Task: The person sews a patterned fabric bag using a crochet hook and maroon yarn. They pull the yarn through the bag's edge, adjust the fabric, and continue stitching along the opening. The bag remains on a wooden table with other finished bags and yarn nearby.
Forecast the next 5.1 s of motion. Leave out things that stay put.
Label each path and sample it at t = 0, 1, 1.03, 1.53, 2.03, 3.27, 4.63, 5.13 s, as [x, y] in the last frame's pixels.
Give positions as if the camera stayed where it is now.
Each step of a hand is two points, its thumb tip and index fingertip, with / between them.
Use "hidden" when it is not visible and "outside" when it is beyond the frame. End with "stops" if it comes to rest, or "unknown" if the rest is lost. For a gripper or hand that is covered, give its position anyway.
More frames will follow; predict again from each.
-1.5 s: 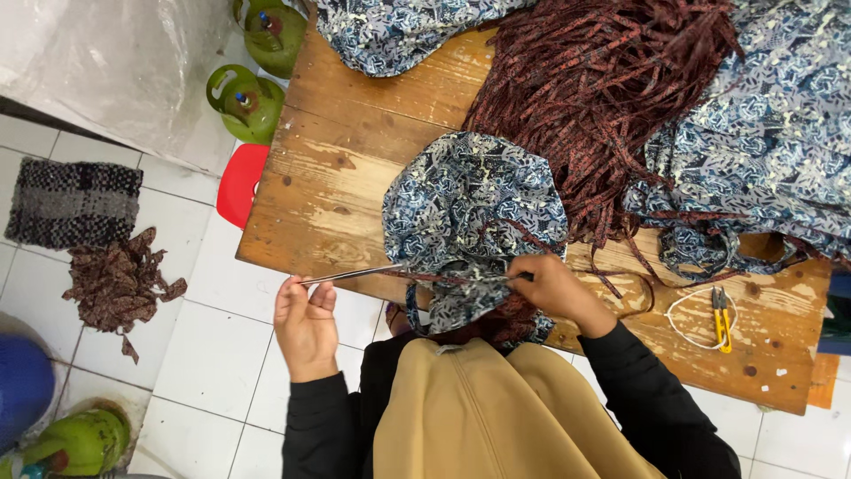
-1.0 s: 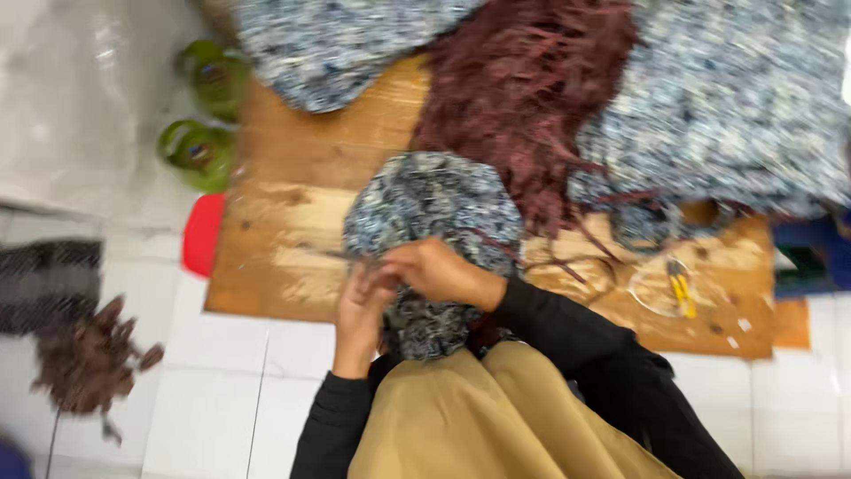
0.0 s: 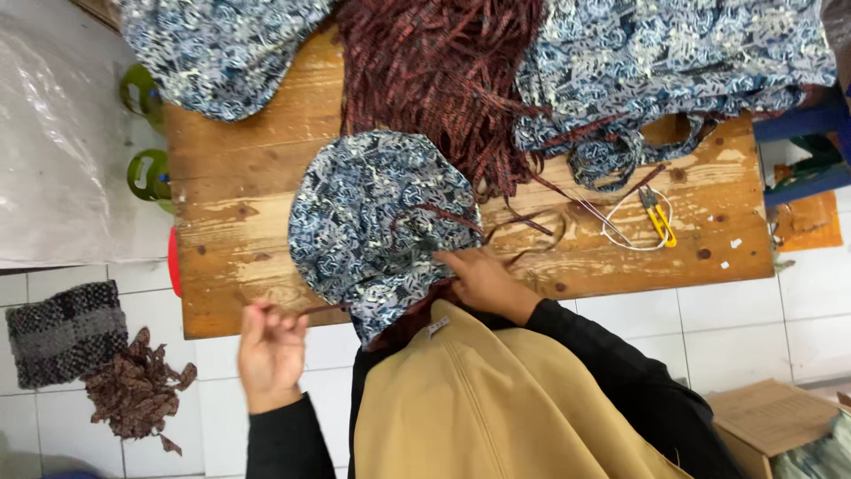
blue patterned fabric bag: [383, 229] [381, 225] [382, 224] [387, 225] [380, 231] [297, 128] [346, 208] [346, 208]
maroon fabric drawstring: [312, 310] [436, 215] [436, 215] [436, 215] [501, 239] [561, 119] [224, 331] [558, 210]
left hand: [249, 312]/[261, 305] [358, 324]/[331, 285] [367, 322]/[343, 281] [340, 306]/[340, 283] [299, 312]/[304, 293] [42, 250]/[37, 235] [167, 368]/[164, 360] [191, 302]/[188, 300]
right hand: [457, 281]/[436, 253] [463, 260]/[451, 226] [466, 260]/[453, 227] [497, 270]/[489, 255] [522, 254]/[517, 225] [630, 89]/[623, 83] [719, 138]/[720, 149] [786, 149]/[783, 157]

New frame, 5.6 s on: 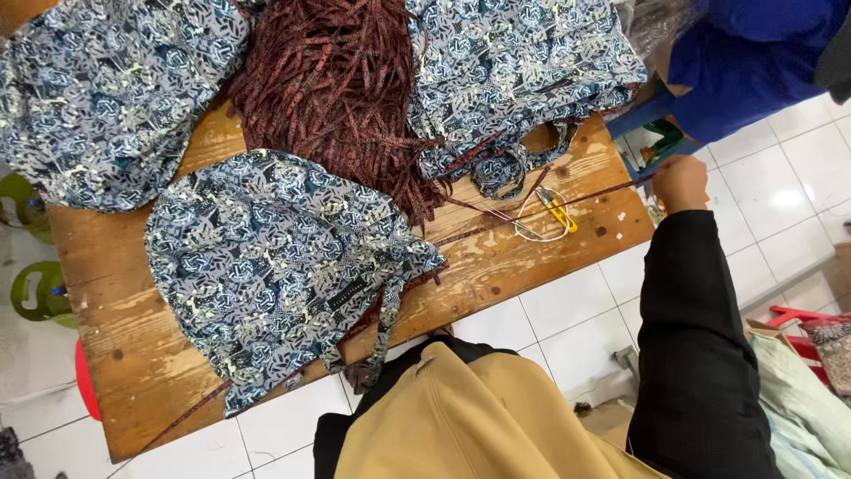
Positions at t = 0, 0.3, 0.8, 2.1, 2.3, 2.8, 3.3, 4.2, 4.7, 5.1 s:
maroon fabric drawstring: [532, 213] [484, 242] stops
maroon fabric drawstring: hidden hidden hidden hidden [353, 224] [366, 20] [587, 73] [532, 294] [538, 259] [465, 264]
left hand: [155, 391]/[149, 391] [180, 366]/[170, 365] [362, 212]/[382, 213] [276, 176]/[307, 181] [306, 173]/[322, 179] [332, 170]/[334, 158] outside [502, 256]/[519, 264] [375, 294]/[385, 289] [352, 290]/[353, 284]
right hand: [663, 160]/[660, 160] [523, 156]/[517, 144] [400, 215]/[393, 209] [322, 178]/[299, 163] [336, 176]/[332, 167] outside outside/[840, 116] [586, 303]/[570, 307] [642, 224]/[637, 230] [566, 215]/[570, 205]

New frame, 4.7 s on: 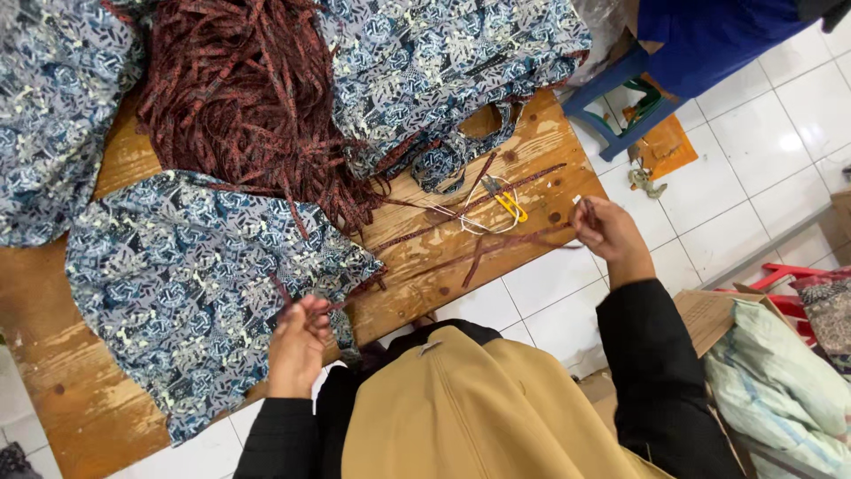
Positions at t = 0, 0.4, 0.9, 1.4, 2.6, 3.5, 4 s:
metal threading hook: [455, 216] [455, 216] [447, 205] [396, 217] [377, 261] [497, 218] [382, 265]
maroon fabric drawstring: [472, 255] [394, 267] [418, 257] [538, 213] [524, 224] [444, 257] [494, 226]
left hand: [298, 308]/[311, 301] [262, 309]/[267, 301] [313, 290]/[318, 285] [368, 268]/[375, 260] [394, 272]/[397, 273] [375, 339]/[371, 329] [159, 442]/[155, 460]
right hand: [592, 206]/[585, 213] [506, 202]/[509, 190] [440, 208]/[445, 206] [413, 224]/[401, 213] [418, 274]/[406, 259] [498, 235]/[498, 230] [383, 274]/[388, 275]

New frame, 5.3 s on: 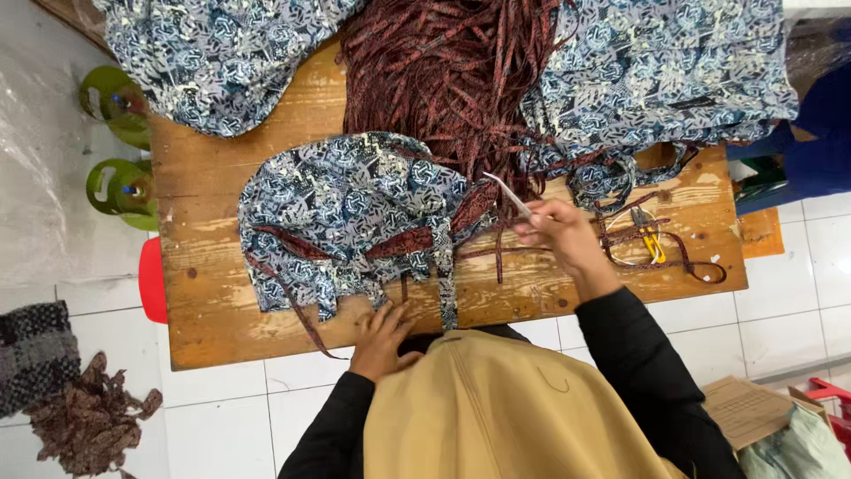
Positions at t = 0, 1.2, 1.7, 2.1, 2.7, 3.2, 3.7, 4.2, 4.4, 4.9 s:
blue patterned fabric bag: [359, 220] [349, 204] [361, 204] [350, 203] [352, 219] [360, 208] [357, 209] [358, 204] stops
metal threading hook: [509, 196] [454, 196] [519, 175] [616, 188] [504, 202] [491, 203] [489, 195] [484, 201] stops
maroon fabric drawstring: [632, 255] [627, 252] [637, 242] [598, 233] [667, 216] [647, 213] [637, 202] stops
left hand: [413, 349]/[407, 314] [366, 286]/[378, 236] [267, 106]/[235, 88] [451, 180]/[444, 172] [436, 206]/[412, 208] [454, 216]/[449, 218] [451, 211]/[446, 225] [444, 208]/[445, 204] [447, 211]/[446, 206] [454, 212]/[453, 205]
right hand: [537, 218]/[539, 225] [470, 207]/[474, 211] [537, 203]/[537, 208] [637, 217]/[641, 211] [542, 202]/[543, 199] [529, 201]/[523, 199] [520, 202]/[513, 199] stops

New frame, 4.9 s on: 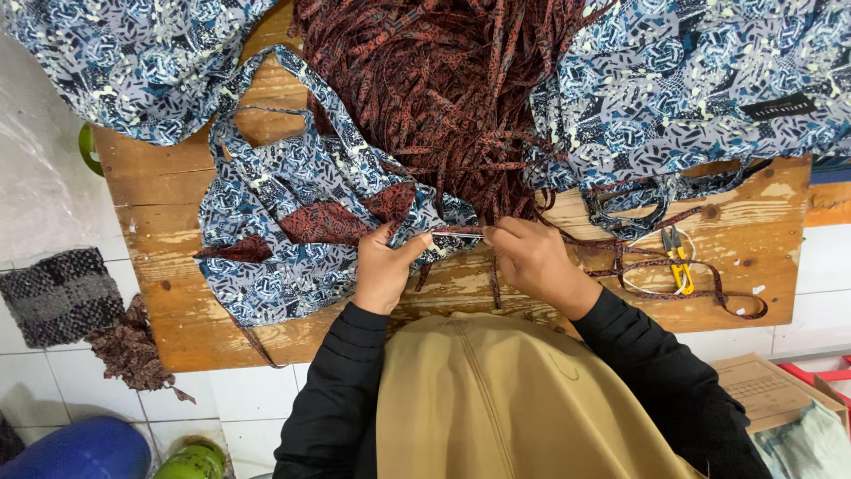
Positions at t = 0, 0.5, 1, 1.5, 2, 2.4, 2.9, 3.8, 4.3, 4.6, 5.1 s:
blue patterned fabric bag: [312, 226] [314, 224] [318, 225] [322, 224] [321, 225] [319, 228] [323, 225] [325, 227] [335, 224] [330, 220] [327, 219]
maroon fabric drawstring: [658, 263] [659, 261] [665, 263] [674, 267] [675, 264] [689, 268] [696, 267] [701, 269] [714, 271] [714, 269] [704, 268]
left hand: [426, 237]/[426, 226] [426, 241]/[427, 231] [429, 240]/[434, 236] [425, 238]/[430, 235] [428, 239]/[433, 236] [424, 238]/[416, 252] [425, 231]/[397, 249] [444, 236]/[441, 210] [430, 255]/[423, 246] [429, 245]/[427, 239] [414, 240]/[407, 236]
right hand: [503, 245]/[490, 238] [501, 244]/[490, 239] [491, 236]/[493, 231] [493, 231]/[496, 229] [495, 235]/[495, 230] [480, 227]/[482, 221] [478, 232]/[483, 234] [455, 248]/[462, 227] [465, 236]/[468, 227] [468, 230]/[467, 222] [469, 224]/[476, 215]

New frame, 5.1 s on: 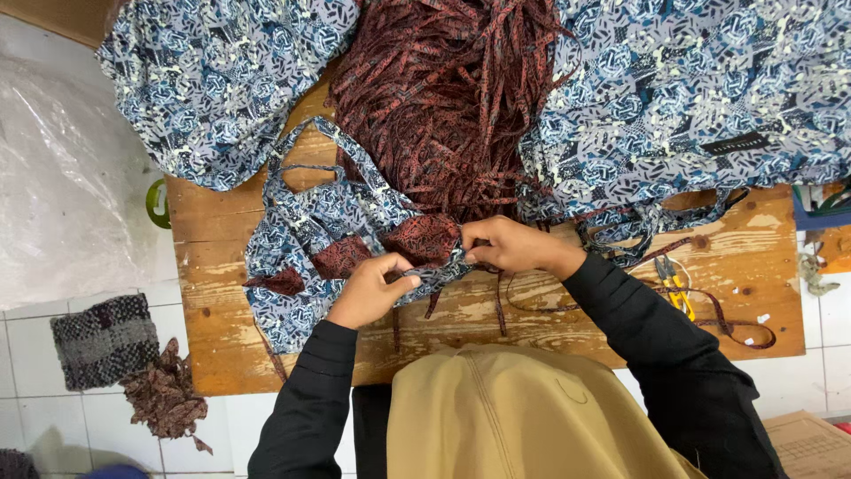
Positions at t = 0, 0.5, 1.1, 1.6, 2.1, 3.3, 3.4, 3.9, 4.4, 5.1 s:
blue patterned fabric bag: [343, 255] [343, 256] [345, 259] [344, 256] [345, 259] [328, 255] [326, 257] [326, 252] [328, 252] [330, 260]
maroon fabric drawstring: [678, 291] [672, 291] [672, 291] [671, 293] [668, 294] [644, 317] [639, 318] [628, 319] [644, 316] [648, 324]
left hand: [418, 273]/[413, 271] [428, 271]/[423, 263] [430, 273]/[427, 267] [421, 273]/[412, 263] [413, 275]/[409, 274] [369, 282]/[364, 287] [366, 280]/[359, 291] [366, 273]/[357, 287] [375, 278]/[372, 281] [366, 305]/[372, 282]
right hand: [467, 260]/[472, 251] [463, 260]/[460, 241] [461, 256]/[464, 249] [466, 252]/[469, 247] [463, 253]/[466, 248] [437, 257]/[446, 259] [442, 256]/[449, 258] [446, 257]/[449, 256] [457, 256]/[467, 259] [433, 271]/[442, 276]

